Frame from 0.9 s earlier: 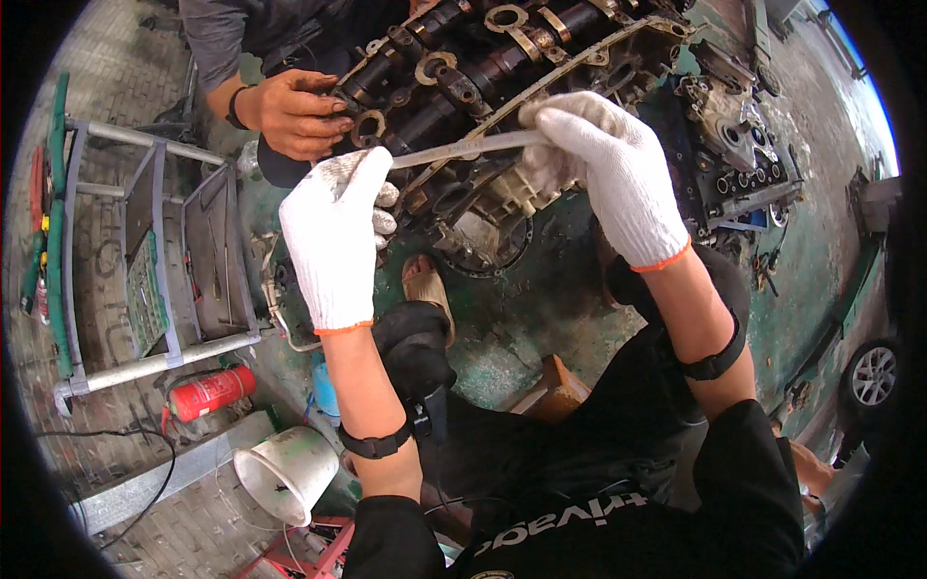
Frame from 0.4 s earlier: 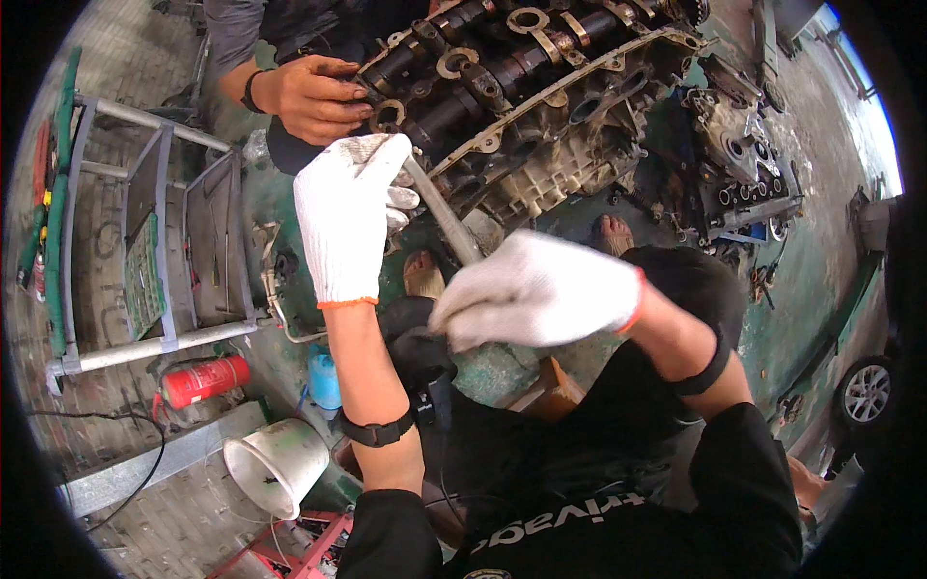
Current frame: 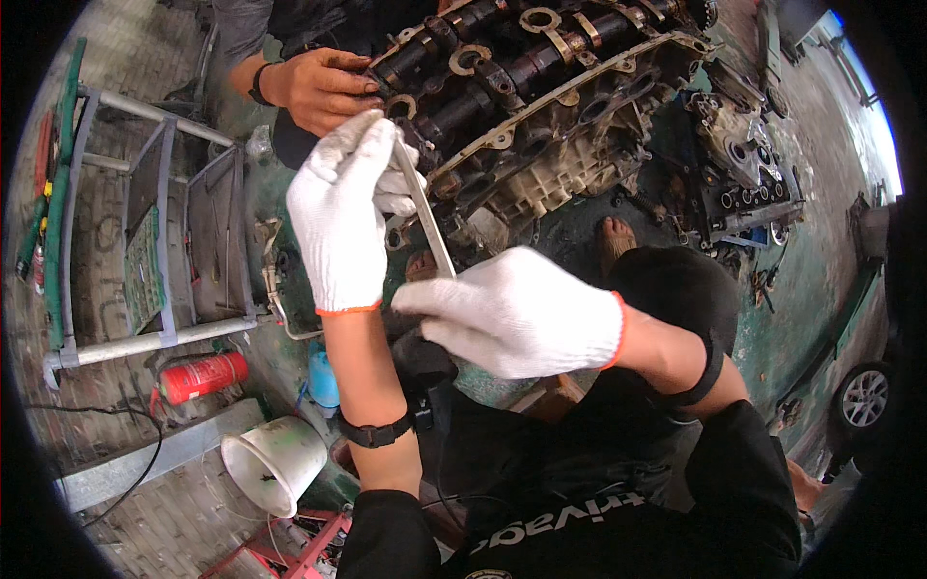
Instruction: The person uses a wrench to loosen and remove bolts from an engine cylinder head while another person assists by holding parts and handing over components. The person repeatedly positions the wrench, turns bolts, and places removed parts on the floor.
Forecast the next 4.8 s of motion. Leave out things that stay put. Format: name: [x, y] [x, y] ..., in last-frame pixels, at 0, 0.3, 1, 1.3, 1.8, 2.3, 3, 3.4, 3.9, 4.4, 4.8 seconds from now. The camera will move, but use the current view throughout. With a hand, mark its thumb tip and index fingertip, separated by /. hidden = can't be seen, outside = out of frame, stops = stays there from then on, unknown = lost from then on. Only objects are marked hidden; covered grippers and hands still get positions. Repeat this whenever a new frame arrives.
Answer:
silver combination wrench: [426, 214] [493, 146] [489, 135] [490, 124] [458, 203] [477, 159] [495, 125] [489, 180] [437, 191] [492, 154] [494, 154]
left hand: [374, 130]/[378, 119] [394, 143]/[394, 131] [394, 144]/[390, 143] [399, 142]/[394, 137] [415, 134]/[423, 142] [382, 139]/[395, 125] [414, 141]/[417, 137] [413, 138]/[417, 136] [362, 135]/[385, 125] [378, 139]/[390, 134] [405, 144]/[406, 138]
right hand: [440, 329]/[412, 298] [570, 143]/[536, 131] [557, 109]/[534, 111] [551, 86]/[531, 89] [488, 259]/[487, 273] [551, 167]/[531, 165] [582, 93]/[560, 91] [530, 219]/[525, 224] [480, 261]/[465, 239] [538, 183]/[533, 158] [556, 168]/[534, 160]

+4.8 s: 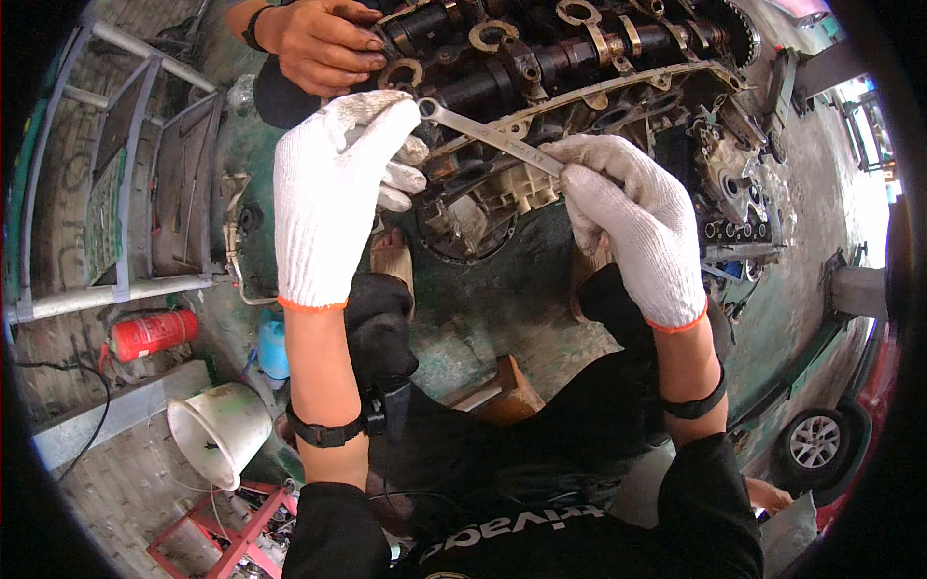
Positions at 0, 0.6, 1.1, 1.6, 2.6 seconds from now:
silver combination wrench: [504, 143] [500, 131] [443, 186] [438, 183] [495, 146]
left hand: [405, 114]/[404, 107] [400, 115]/[399, 113] [407, 110]/[404, 106] [359, 93]/[369, 89] [408, 109]/[408, 107]
right hand: [573, 173]/[547, 158] [596, 129]/[568, 111] [462, 260]/[456, 255] [483, 265]/[472, 219] [555, 173]/[546, 186]

